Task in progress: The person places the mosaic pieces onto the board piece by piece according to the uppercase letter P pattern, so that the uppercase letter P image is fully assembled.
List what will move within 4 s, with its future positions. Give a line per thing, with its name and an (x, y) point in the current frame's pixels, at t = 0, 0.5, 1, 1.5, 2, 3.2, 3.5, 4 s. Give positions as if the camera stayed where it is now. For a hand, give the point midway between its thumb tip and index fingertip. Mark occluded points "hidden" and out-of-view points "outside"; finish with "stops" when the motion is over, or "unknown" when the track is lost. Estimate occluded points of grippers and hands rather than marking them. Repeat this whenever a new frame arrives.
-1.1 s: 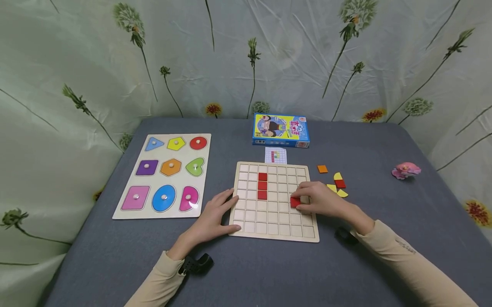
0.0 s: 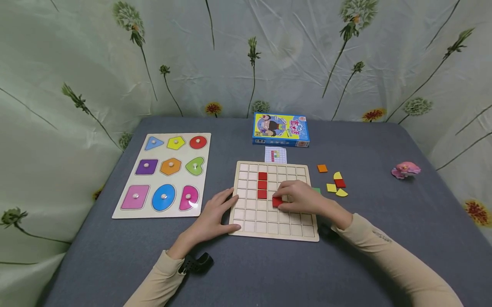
red square tile: (277, 202) (272, 203) (266, 205) (262, 205) stops
right hand: (273, 205) (268, 206) (262, 207) (259, 207) (259, 205) (294, 194) (304, 192) (319, 190)

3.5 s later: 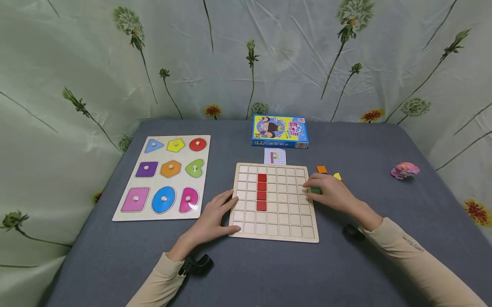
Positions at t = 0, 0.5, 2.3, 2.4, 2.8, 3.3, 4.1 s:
red square tile: (339, 184) (339, 184) (339, 184) (338, 185) (336, 185) (335, 185) (325, 192)
right hand: (303, 193) (318, 190) (339, 188) (339, 187) (338, 187) (336, 188) (323, 194)

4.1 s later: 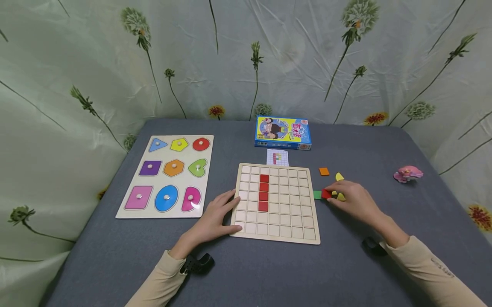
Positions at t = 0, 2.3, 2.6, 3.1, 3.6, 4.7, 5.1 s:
red square tile: (327, 194) (280, 211) (275, 214) (270, 216) (264, 217) stops
right hand: (325, 196) (278, 214) (273, 216) (267, 219) (262, 220) (272, 209) (289, 196)

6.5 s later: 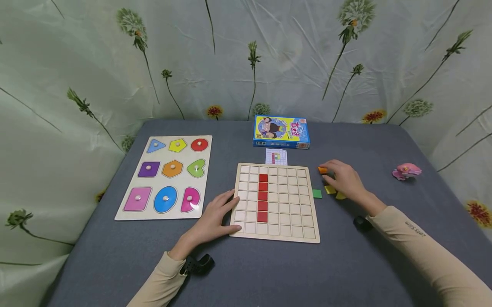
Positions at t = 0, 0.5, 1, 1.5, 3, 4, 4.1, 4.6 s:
orange square tile: (323, 171) (322, 170) (322, 173) (319, 174) (292, 178) (278, 178) (276, 178) (273, 179)
right hand: (321, 172) (322, 171) (323, 174) (321, 174) (292, 179) (277, 179) (275, 179) (272, 179)

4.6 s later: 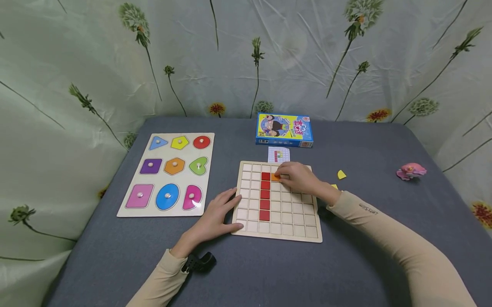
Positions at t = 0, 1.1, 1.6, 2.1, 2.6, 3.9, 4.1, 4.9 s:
green square tile: (320, 193) (320, 193) (320, 193) (320, 193) (319, 193) (318, 193) (316, 193) (307, 194)
right hand: (274, 178) (296, 177) (308, 181) (315, 184) (318, 190) (315, 194) (313, 195) (303, 196)

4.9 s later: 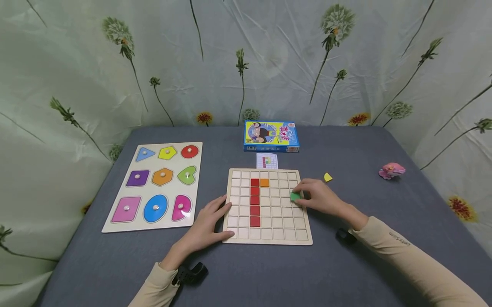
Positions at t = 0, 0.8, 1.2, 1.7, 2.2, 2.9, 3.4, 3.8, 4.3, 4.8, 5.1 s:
green square tile: (295, 197) (286, 199) (280, 200) (274, 202) (269, 201) stops
right hand: (292, 199) (282, 201) (276, 202) (269, 204) (264, 205) (261, 206) (264, 205) (270, 202) (284, 194) (300, 188) (309, 185)

